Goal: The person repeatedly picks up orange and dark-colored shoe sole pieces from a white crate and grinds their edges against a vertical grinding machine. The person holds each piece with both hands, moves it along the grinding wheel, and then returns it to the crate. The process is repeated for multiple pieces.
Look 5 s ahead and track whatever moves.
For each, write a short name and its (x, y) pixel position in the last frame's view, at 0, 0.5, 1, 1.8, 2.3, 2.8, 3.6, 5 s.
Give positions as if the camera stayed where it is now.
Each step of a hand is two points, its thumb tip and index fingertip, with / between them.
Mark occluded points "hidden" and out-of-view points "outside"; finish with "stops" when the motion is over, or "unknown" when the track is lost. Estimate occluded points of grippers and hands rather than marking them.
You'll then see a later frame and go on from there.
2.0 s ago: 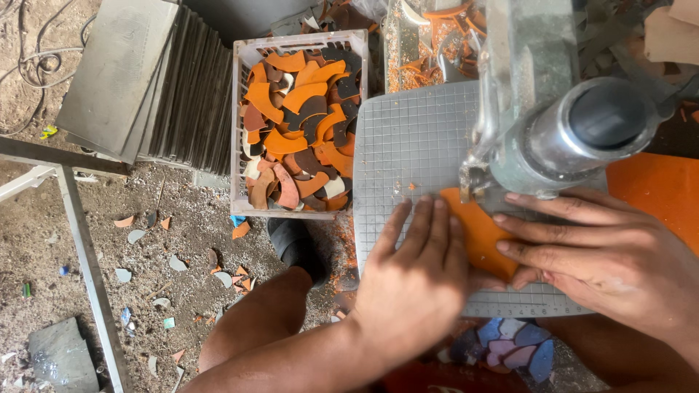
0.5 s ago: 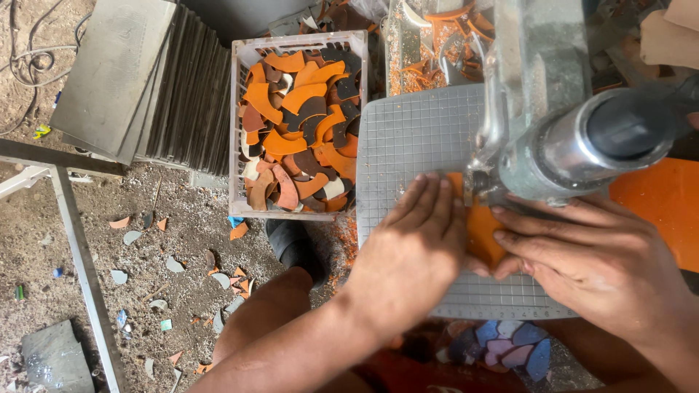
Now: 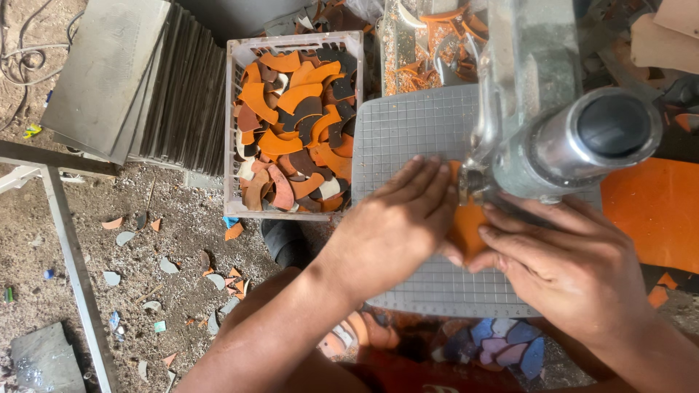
orange curved sole piece: (467, 218) (463, 205) (461, 194) (463, 179) (466, 169) (470, 156) (473, 130) (252, 108)
left hand: (462, 255)/(449, 185) (443, 245)/(451, 173) (445, 254)/(432, 210) (459, 222)/(443, 182) (451, 203)/(446, 174) (453, 201)/(448, 159) (453, 178)/(451, 146) (255, 169)/(246, 152)
right hand: (495, 253)/(490, 227) (474, 239)/(483, 218) (476, 243)/(488, 220) (477, 232)/(510, 185) (483, 226)/(511, 175) (482, 216)/(494, 188) (478, 209)/(503, 201) (397, 283)/(398, 258)

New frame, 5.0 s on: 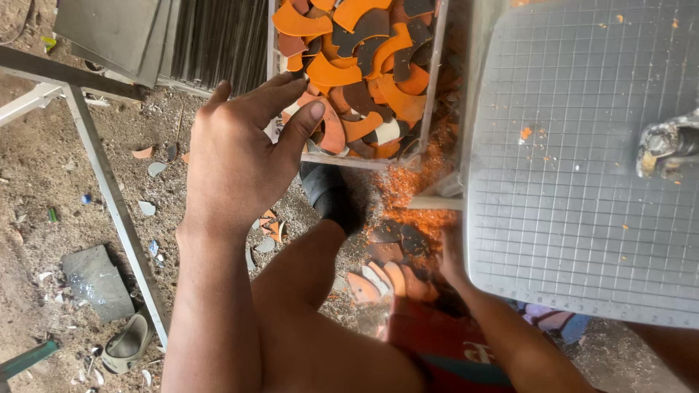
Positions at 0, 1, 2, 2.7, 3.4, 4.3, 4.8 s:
orange curved sole piece: hidden hidden (624, 214) (632, 223) (640, 211) (626, 205) (627, 201)
left hand: (317, 107)/(303, 84) (352, 118)/(338, 102) (600, 286)/(565, 265) (618, 275)/(592, 224) (622, 254)/(609, 209) (617, 237)/(591, 211) (626, 235)/(580, 215)
right hand: (433, 246)/(439, 221) (497, 231)/(507, 208) (657, 262)/(679, 247) (666, 271)/(647, 215) (682, 260)/(656, 200) (665, 238)/(642, 209) (659, 252)/(654, 210)

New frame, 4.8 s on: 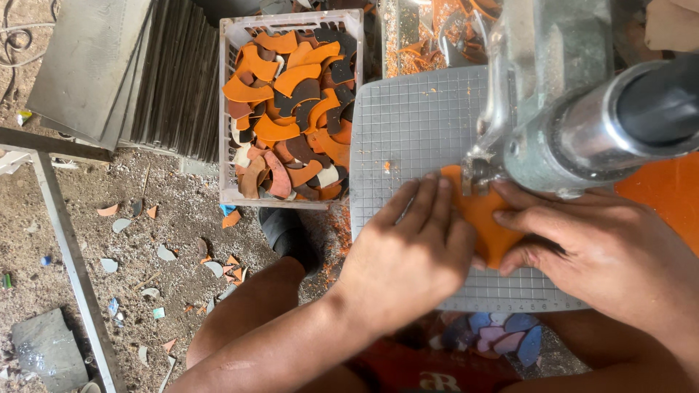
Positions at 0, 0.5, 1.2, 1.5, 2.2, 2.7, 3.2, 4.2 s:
orange curved sole piece: (482, 216) (481, 210) (473, 198) (470, 195) (471, 185) (472, 178) (473, 167) (482, 141)
left hand: (471, 242)/(440, 228) (470, 238)/(435, 221) (454, 216)/(437, 188) (484, 267)/(442, 212) (471, 233)/(442, 203) (462, 221)/(440, 191) (454, 204)/(443, 168) (439, 165)/(448, 155)
right hand: (519, 256)/(510, 223) (506, 257)/(505, 226) (473, 245)/(498, 210) (509, 233)/(495, 213) (520, 224)/(503, 199) (520, 214)/(504, 196) (514, 208)/(505, 188) (514, 196)/(516, 186)

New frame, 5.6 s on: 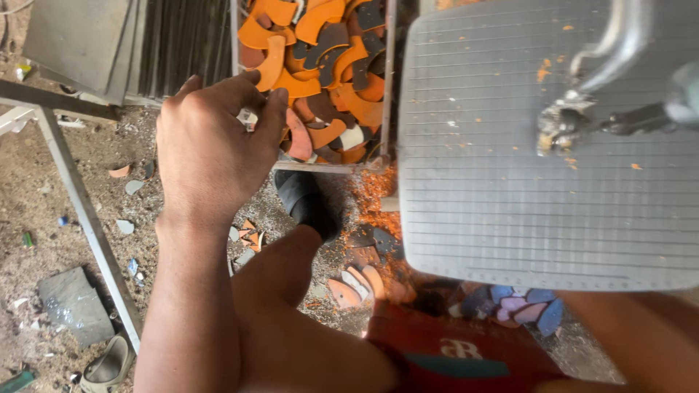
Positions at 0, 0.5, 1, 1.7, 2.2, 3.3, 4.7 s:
orange curved sole piece: hidden hidden hidden (528, 346) (561, 206) (568, 187) (551, 176)
left hand: (277, 96)/(269, 106) (295, 125)/(285, 112) (317, 127)/(302, 113) (381, 133)/(365, 113) (516, 251)/(518, 216) (522, 200)/(522, 174) (517, 173)/(510, 153)
right hand: (449, 240)/(445, 221) (411, 232)/(398, 221) (488, 217)/(494, 211) (546, 362)/(523, 357) (608, 258)/(575, 219) (605, 243)/(583, 208) (592, 219)/(563, 197)

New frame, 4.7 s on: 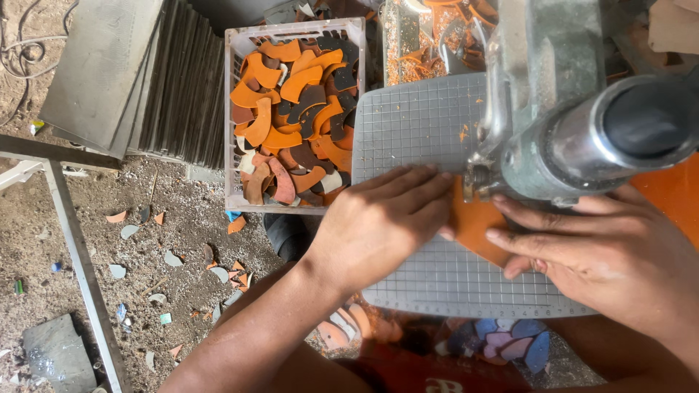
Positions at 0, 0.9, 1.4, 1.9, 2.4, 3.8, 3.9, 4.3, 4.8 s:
orange curved sole piece: (477, 222) (469, 205) (466, 196) (463, 184) (462, 179) (490, 151) (490, 151) (494, 148) (497, 144)
left hand: (444, 220)/(438, 204) (433, 193)/(432, 179) (436, 193)/(430, 166) (438, 177)/(436, 155) (495, 248)/(443, 208) (471, 219)/(449, 190) (471, 215)/(449, 188) (462, 207)/(453, 176) (457, 210)/(451, 170)
right hand: (520, 258)/(492, 239) (503, 246)/(490, 226) (498, 234)/(481, 209) (485, 236)/(488, 220) (510, 232)/(512, 197) (515, 230)/(509, 200) (512, 228)/(509, 202) (515, 227)/(510, 200) (510, 221)/(504, 192)

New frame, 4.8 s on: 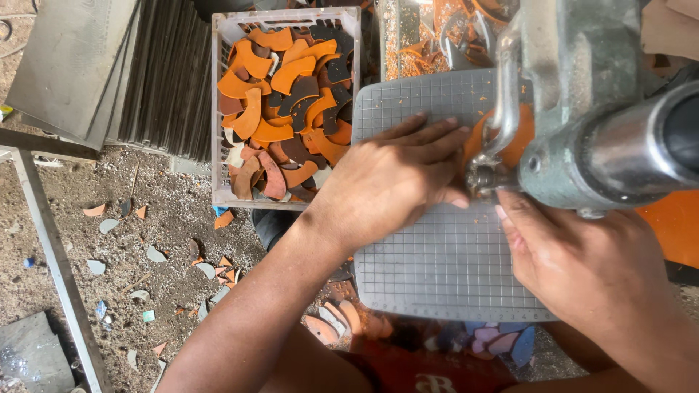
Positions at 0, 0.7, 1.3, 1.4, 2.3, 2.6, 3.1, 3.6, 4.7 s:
orange curved sole piece: (497, 142) (324, 163) stops
orange curved sole piece: hidden hidden hidden hidden (499, 334) (494, 262) (489, 248) (492, 243) (487, 241)
left hand: (458, 209)/(453, 167) (308, 116)/(276, 52) (242, 187)/(228, 189) (238, 189)/(228, 193) (347, 212)/(328, 205) (457, 326)/(441, 301) (469, 289)/(443, 247) (459, 266)/(450, 226) (461, 253)/(445, 224)
right hand: (511, 220)/(506, 191) (565, 231)/(565, 218) (384, 278)/(364, 258) (377, 273)/(359, 255) (508, 365)/(489, 297) (543, 304)/(531, 263) (542, 299)/(530, 266) (528, 295)/(525, 268) (511, 285)/(512, 262)

